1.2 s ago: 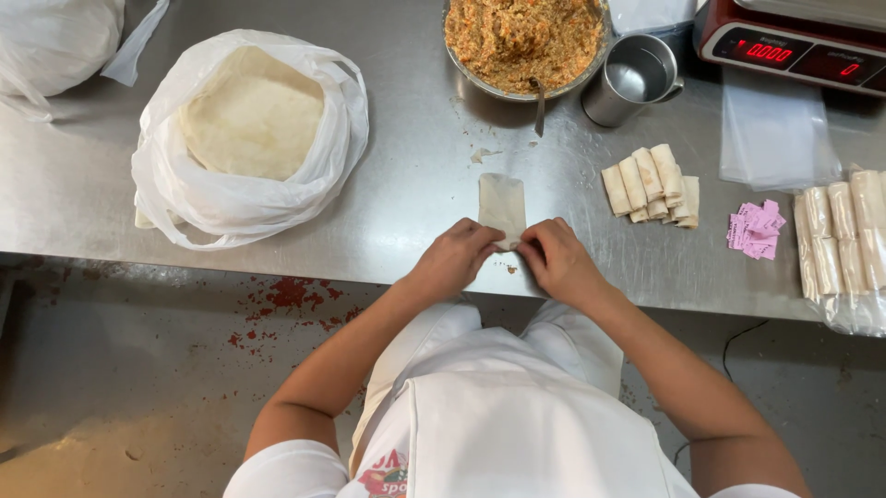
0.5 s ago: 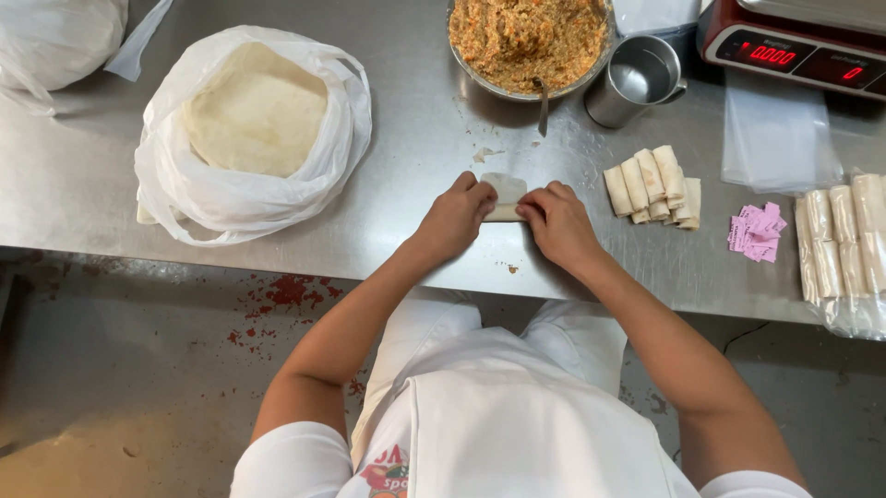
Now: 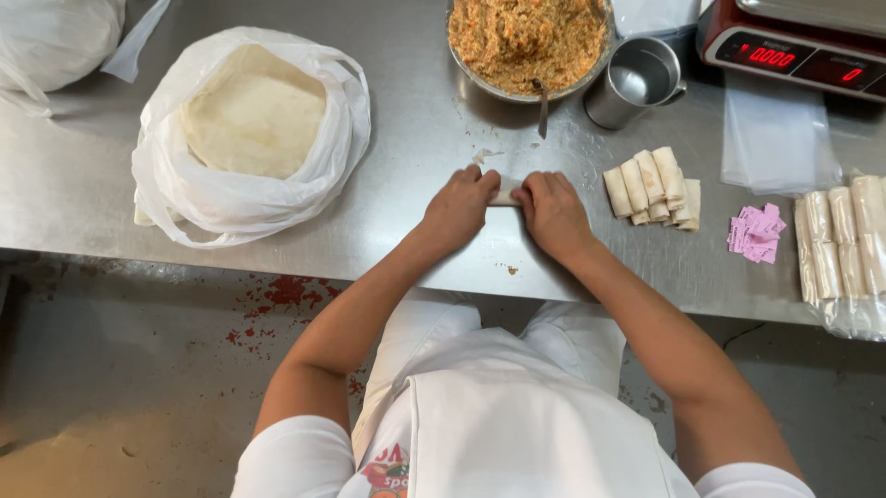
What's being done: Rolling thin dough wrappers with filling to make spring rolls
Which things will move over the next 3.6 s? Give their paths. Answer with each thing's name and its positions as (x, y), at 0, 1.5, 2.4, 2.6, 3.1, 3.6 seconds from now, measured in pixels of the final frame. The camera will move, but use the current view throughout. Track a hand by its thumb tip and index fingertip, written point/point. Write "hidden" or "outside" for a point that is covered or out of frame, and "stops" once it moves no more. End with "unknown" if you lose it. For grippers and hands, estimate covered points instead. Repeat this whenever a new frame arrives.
spring roll in thin dough wrapper: (505, 194) (519, 224) (696, 190) stops
left hand: (490, 194)/(492, 189) (505, 235)/(514, 214) (497, 290)/(495, 255) (515, 307)/(518, 268) (473, 240)/(518, 213) (458, 133)/(482, 78)
right hand: (514, 192)/(529, 191) (533, 215)/(538, 217) (698, 190)/(706, 190) (701, 194)/(713, 187) (600, 226)/(593, 221) (576, 236)/(565, 232)

